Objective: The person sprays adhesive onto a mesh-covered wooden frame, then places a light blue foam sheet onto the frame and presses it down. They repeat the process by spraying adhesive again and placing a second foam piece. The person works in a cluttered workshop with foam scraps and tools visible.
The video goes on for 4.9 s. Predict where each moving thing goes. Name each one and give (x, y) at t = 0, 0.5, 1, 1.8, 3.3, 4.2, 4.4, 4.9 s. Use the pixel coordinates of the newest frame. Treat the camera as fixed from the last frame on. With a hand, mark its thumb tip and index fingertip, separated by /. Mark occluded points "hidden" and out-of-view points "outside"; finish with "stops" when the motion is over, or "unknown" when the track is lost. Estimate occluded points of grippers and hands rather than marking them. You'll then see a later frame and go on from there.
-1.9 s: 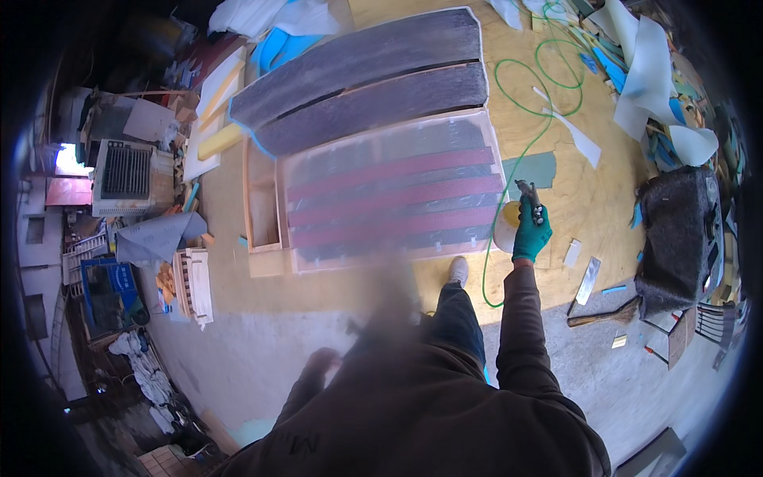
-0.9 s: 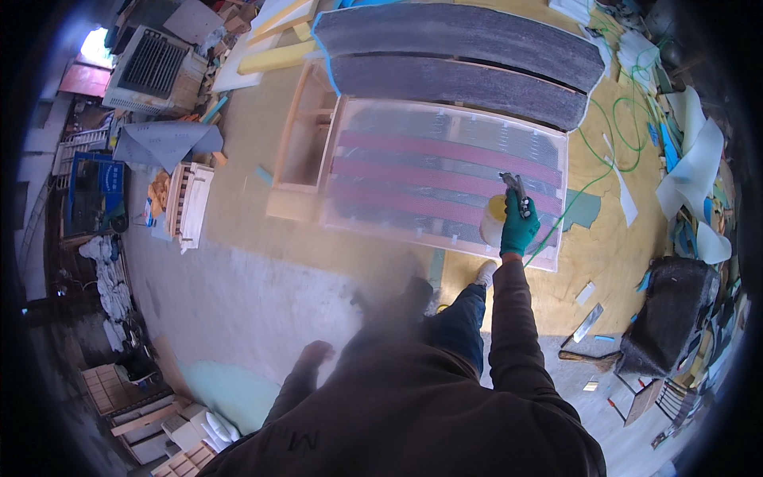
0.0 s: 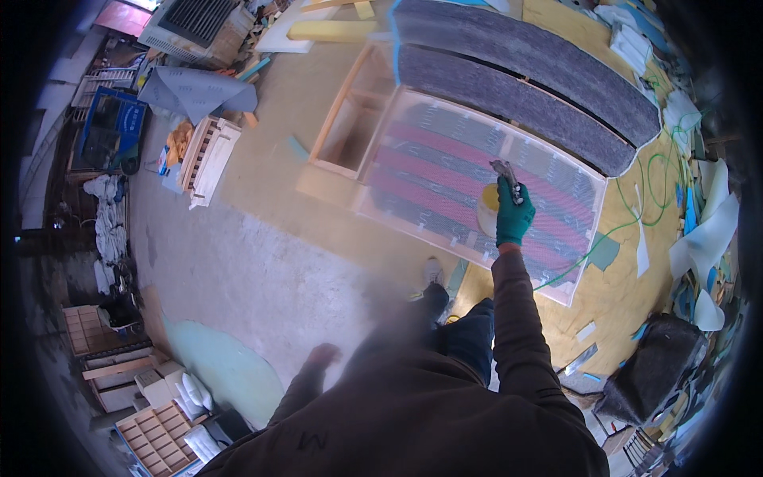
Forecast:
adhesive spray gun with canister and green hose: (496, 198) (480, 183) (474, 171) (476, 156) (513, 186) (567, 221) (579, 230) (610, 250)
left hand: (335, 347)/(338, 349) (335, 346)/(338, 349) (335, 342)/(338, 345) (333, 338)/(336, 340) (330, 322)/(332, 325) (346, 317)/(346, 319) (353, 318)/(354, 320) (373, 321)/(374, 322)
right hand: (503, 182)/(505, 185) (482, 168)/(488, 172) (477, 155)/(483, 159) (479, 141)/(485, 145) (521, 173)/(523, 178) (579, 209)/(576, 213) (593, 217)/(588, 221) (624, 241)/(617, 244)

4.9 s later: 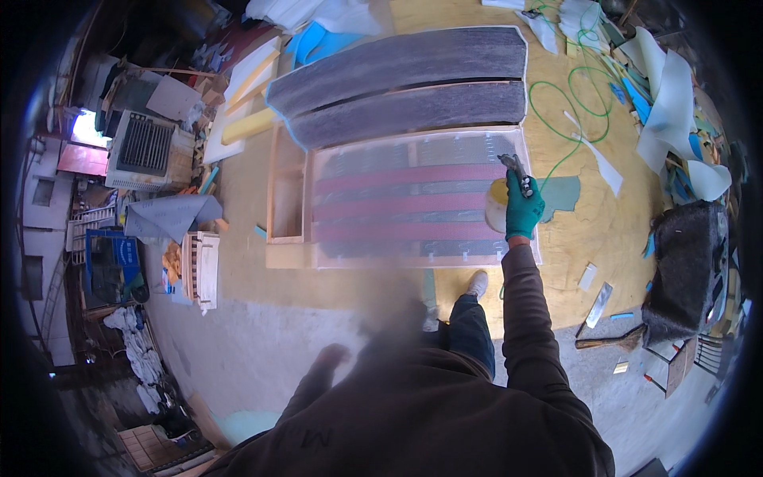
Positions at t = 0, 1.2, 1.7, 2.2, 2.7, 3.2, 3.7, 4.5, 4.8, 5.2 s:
adhesive spray gun with canister and green hose: (505, 191) (578, 195) (531, 187) (448, 181) (388, 192) (389, 213) (451, 229) (567, 239) (583, 238) (596, 233)
left hand: (344, 348)/(347, 349) (362, 344)/(364, 341) (356, 341)/(360, 343) (337, 351)/(342, 353) (325, 356)/(330, 359) (319, 358)/(324, 360) (318, 333)/(321, 335) (366, 343)/(370, 337) (372, 348)/(379, 340) (395, 311)/(397, 312)
right hand: (511, 173)/(513, 180) (588, 179)/(585, 188) (536, 170)/(537, 180) (449, 165)/(455, 171) (387, 180)/(395, 180) (387, 200)/(397, 199) (456, 212)/(463, 219) (573, 225)/(573, 230) (590, 225)/(589, 230) (602, 222)/(602, 222)

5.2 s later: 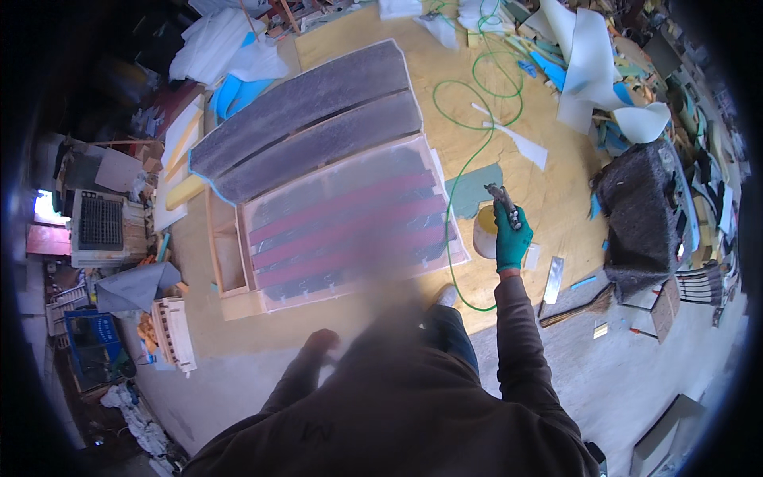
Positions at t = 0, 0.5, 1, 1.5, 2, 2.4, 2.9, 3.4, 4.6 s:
adhesive spray gun with canister and green hose: (492, 219) (587, 198) (675, 182) (675, 161) (676, 162) (668, 156) stops
left hand: (334, 337)/(338, 338) (352, 287)/(360, 293) (419, 272)/(417, 273) (453, 246)/(448, 254) (453, 225)/(449, 233) (451, 161)/(451, 168) (415, 111)/(416, 117) (431, 90)/(432, 96) (325, 8)/(324, 12)
right hand: (499, 206)/(502, 206) (598, 191)/(596, 191) (669, 197)/(667, 199) (668, 178)/(669, 180) (665, 187)/(665, 192) (657, 215)/(653, 222) (568, 110)/(566, 111) (516, 36)/(515, 38) outside

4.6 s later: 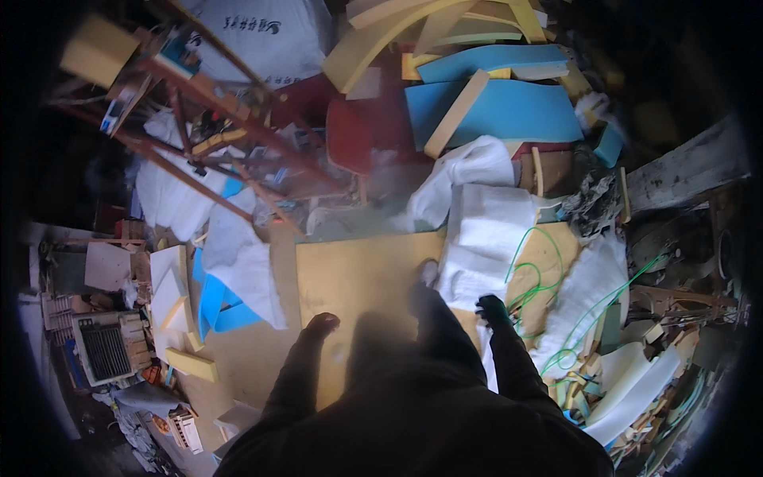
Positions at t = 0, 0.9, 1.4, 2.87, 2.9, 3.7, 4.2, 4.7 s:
large light blue foam sheet: (495, 114) (495, 114) (444, 116) (667, 125) (669, 137) (485, 475) (314, 460) (310, 442)
long pale yellow foam strip: (458, 113) (458, 113) (465, 122) (465, 84) (465, 84) (465, 84) (465, 84) hidden
left hand: (338, 321)/(337, 323) (404, 151)/(402, 153) (420, 130)/(417, 135) unknown
right hand: (479, 301)/(478, 299) (451, 177)/(469, 176) (452, 142)/(460, 148) (556, 151)/(626, 255) (545, 173)/(613, 288) (286, 421)/(289, 443) (223, 420)/(224, 433) (267, 461)/(271, 467)

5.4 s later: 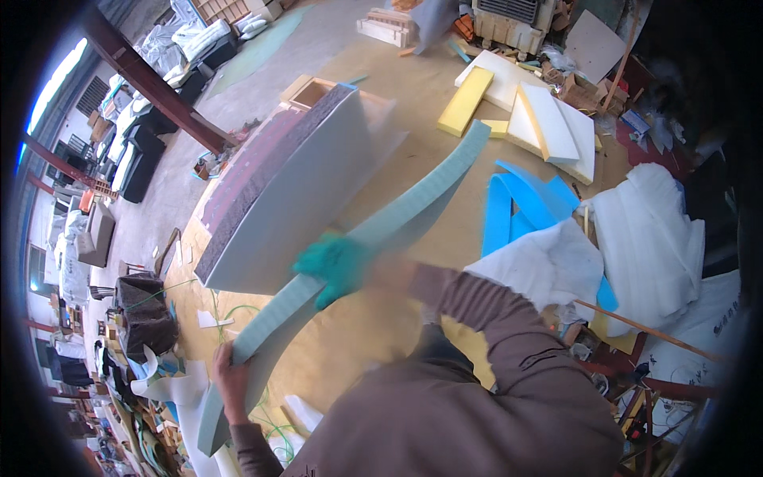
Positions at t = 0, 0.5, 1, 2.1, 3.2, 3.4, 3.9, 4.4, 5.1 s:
large light blue foam sheet: (340, 265) (286, 269) (222, 249) (351, 204) (187, 135) (189, 120) (226, 97) (252, 117) (251, 162)
left hand: (250, 360)/(237, 347) (188, 377)/(175, 365) (126, 373)/(133, 378) (338, 333)/(313, 312) (109, 239)/(108, 215) (123, 216)/(122, 197) (167, 172)/(168, 160) (202, 175)/(204, 165) (230, 183)/(230, 176)
right hand: (326, 309)/(300, 274) (356, 171)/(338, 137) (323, 196)/(288, 205) (342, 215)/(352, 218) (347, 44)/(341, 22) (322, 30)/(315, 10) (313, 44)/(304, 34) (327, 66)/(318, 59) (341, 86)/(330, 76)

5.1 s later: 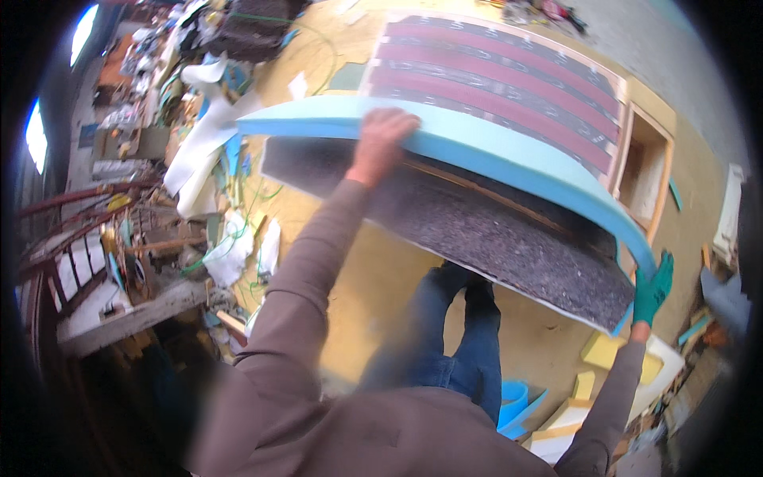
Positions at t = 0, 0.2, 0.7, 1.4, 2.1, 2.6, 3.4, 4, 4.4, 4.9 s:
large light blue foam sheet: (471, 143) (444, 154) (384, 138) (365, 79) (368, 113) (363, 109) (375, 132) (376, 133) (378, 134) (392, 140)
left hand: (404, 133)/(417, 122) (405, 146)/(420, 142) (407, 158)/(417, 144) (272, 74)/(279, 70) (295, 118)/(298, 124) (295, 115)/(298, 122) (301, 119)/(303, 123) (300, 122)/(302, 126) (300, 125)/(299, 129) (298, 121)/(300, 122)
right hand: (644, 269)/(665, 251) (607, 263)/(635, 230) (480, 180)/(475, 143) (539, 134)/(534, 106) (509, 152)/(495, 123) (506, 131)/(487, 104) (507, 155)/(493, 131) (504, 156)/(491, 133) (502, 161)/(488, 139) (491, 168)/(477, 144)

